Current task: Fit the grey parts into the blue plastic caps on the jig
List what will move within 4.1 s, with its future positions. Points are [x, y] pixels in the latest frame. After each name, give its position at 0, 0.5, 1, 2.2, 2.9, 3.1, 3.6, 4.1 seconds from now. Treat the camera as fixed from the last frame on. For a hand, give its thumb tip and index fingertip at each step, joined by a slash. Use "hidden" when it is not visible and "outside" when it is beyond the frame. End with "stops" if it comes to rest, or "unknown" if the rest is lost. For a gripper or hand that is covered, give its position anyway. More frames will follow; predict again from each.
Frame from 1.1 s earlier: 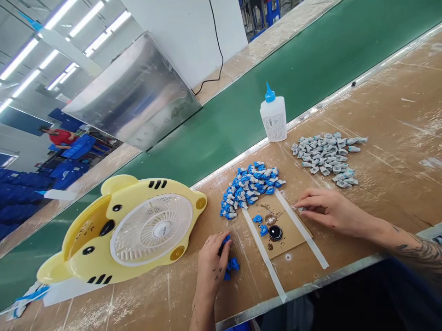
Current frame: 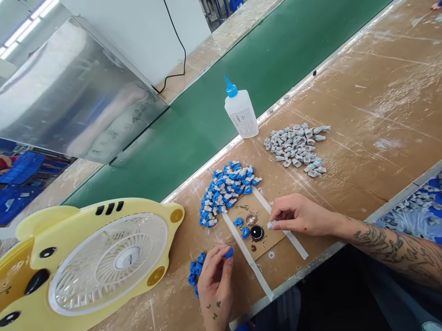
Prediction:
blue plastic cap: [229, 253] [235, 250] [254, 236] [247, 237] hidden hidden hidden hidden
small grey part: [271, 225] [269, 224] [268, 221] [253, 236] hidden hidden hidden hidden
blue plastic cap: hidden hidden hidden hidden hidden hidden [199, 252] [243, 246]
small grey part: hidden hidden hidden hidden [314, 177] [310, 177] [278, 206] [270, 208]
left hand: [228, 256]/[228, 249] [235, 253]/[229, 245] [253, 241]/[256, 233] [254, 239]/[249, 237] [201, 203]/[201, 194] [188, 234]/[191, 226] [200, 252]/[206, 243] [245, 251]/[242, 242]
right hand: [266, 228]/[271, 228] [267, 225]/[263, 226] [269, 223]/[264, 224] [255, 238]/[251, 240] [314, 177]/[307, 179] [313, 179]/[307, 180] [280, 209]/[267, 206] [273, 210]/[260, 208]

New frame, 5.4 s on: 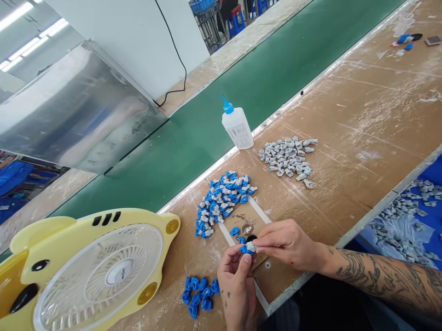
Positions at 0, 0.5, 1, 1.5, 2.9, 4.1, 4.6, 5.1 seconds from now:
blue plastic cap: hidden hidden hidden [204, 292] [236, 264] [249, 250] [244, 249] [203, 223]
small grey part: [308, 184] [308, 184] [306, 184] [302, 194] [269, 214] [255, 244] [250, 247] [209, 225]
left hand: [248, 253]/[244, 248] [243, 251]/[242, 245] [201, 211]/[205, 203] [210, 294]/[218, 281] [233, 268]/[231, 262] [250, 250]/[243, 248] [249, 252]/[243, 247] [206, 229]/[210, 222]
right hand: [256, 251]/[248, 251] [247, 254]/[244, 254] [305, 186]/[301, 184] [302, 197]/[293, 197] [273, 213]/[270, 217] [259, 245]/[258, 251] [251, 251]/[251, 256] [296, 190]/[295, 195]

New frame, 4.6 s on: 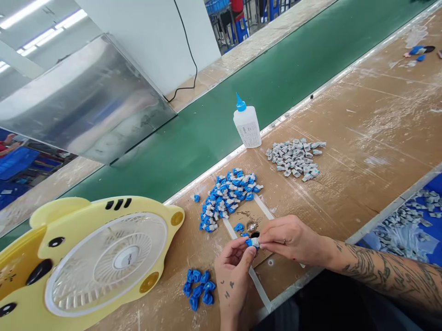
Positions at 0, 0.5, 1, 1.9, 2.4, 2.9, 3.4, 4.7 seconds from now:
blue plastic cap: [249, 243] [208, 216] hidden hidden hidden hidden hidden hidden
small grey part: [256, 242] [214, 219] hidden hidden hidden hidden hidden hidden
blue plastic cap: hidden hidden hidden [219, 259] [243, 254] [248, 249] [270, 236] [253, 244]
small grey part: hidden hidden [306, 178] [296, 199] [289, 214] [278, 223] [271, 223] [268, 231]
left hand: [255, 246]/[248, 241] [212, 222]/[215, 216] [210, 283]/[208, 268] [218, 259]/[214, 254] [242, 259]/[235, 247] [248, 252]/[243, 258] [268, 241]/[261, 232] [255, 247]/[247, 243]
right hand: [258, 245]/[257, 250] [305, 189]/[302, 194] [306, 178]/[301, 174] [299, 180]/[299, 185] [284, 220]/[283, 219] [279, 223]/[274, 225] [273, 225]/[265, 222] [271, 232]/[266, 234]

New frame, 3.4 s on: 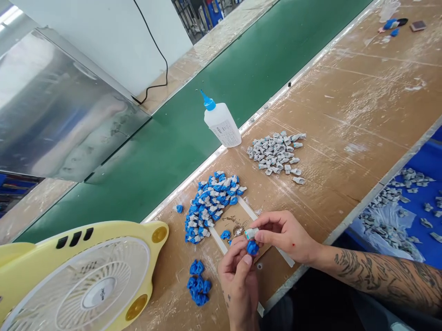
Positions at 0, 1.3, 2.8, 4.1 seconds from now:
blue plastic cap: [252, 247] [238, 255] hidden hidden
blue plastic cap: hidden hidden [198, 275] [234, 262]
small grey part: [298, 180] [298, 180] [298, 180] [259, 227]
left hand: [250, 254]/[243, 243] [239, 259]/[233, 253] [198, 276]/[203, 266] [233, 264]/[229, 262]
right hand: [251, 238]/[246, 232] [253, 243]/[249, 244] [293, 187]/[291, 192] [260, 228]/[254, 230]

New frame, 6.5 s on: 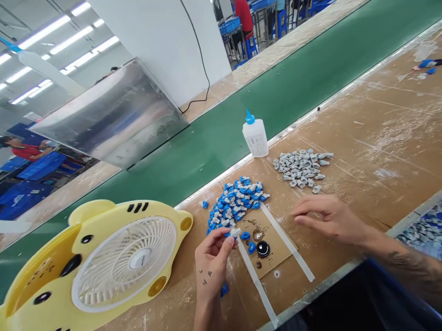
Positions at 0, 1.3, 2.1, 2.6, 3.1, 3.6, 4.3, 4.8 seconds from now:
blue plastic cap: hidden [211, 266] [258, 251] [259, 251] [263, 253] [259, 251] [261, 249] [213, 217]
small grey part: [316, 189] [298, 212] [282, 231] [283, 230] [272, 246] [264, 250] [267, 249] hidden
left hand: [232, 235]/[229, 231] [215, 265]/[217, 266] [257, 258]/[258, 245] [261, 257]/[260, 248] [265, 253]/[256, 252] [263, 254]/[256, 248] [264, 251]/[259, 244] [215, 219]/[214, 214]
right hand: [292, 218]/[291, 221] [296, 214]/[290, 211] [281, 232]/[276, 234] [282, 230]/[280, 234] [272, 250]/[268, 253] [264, 254]/[263, 258] [268, 253]/[261, 253] [307, 193]/[298, 189]

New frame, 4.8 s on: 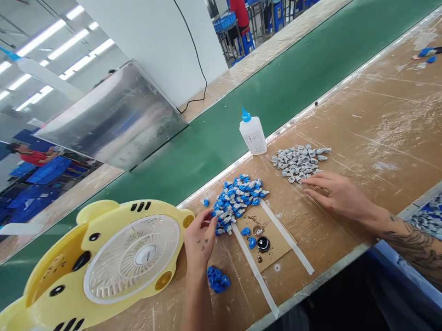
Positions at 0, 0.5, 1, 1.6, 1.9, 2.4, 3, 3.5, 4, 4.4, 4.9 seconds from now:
blue plastic cap: hidden [214, 278] [212, 268] [218, 269] [247, 262] [257, 248] [262, 245] [262, 248] [257, 247] [213, 215] hidden
small grey part: hidden hidden [305, 196] [280, 222] [279, 228] [281, 235] [280, 234] [268, 243] [263, 245] hidden hidden
left hand: [216, 215]/[215, 212] [213, 275]/[218, 265] [217, 263]/[218, 255] [216, 273]/[209, 271] [249, 264]/[247, 259] [257, 253]/[259, 244] [263, 248]/[261, 242] [265, 249]/[258, 246] [263, 249]/[257, 244] [218, 211]/[217, 206] [222, 256]/[227, 252]
right hand: [306, 189]/[297, 185] [306, 184]/[302, 186] [303, 197]/[299, 197] [280, 223]/[279, 223] [279, 228]/[274, 229] [281, 235]/[278, 237] [281, 235]/[278, 236] [270, 244]/[267, 247] [263, 247]/[261, 249] [298, 186]/[292, 184] [299, 183]/[294, 181]

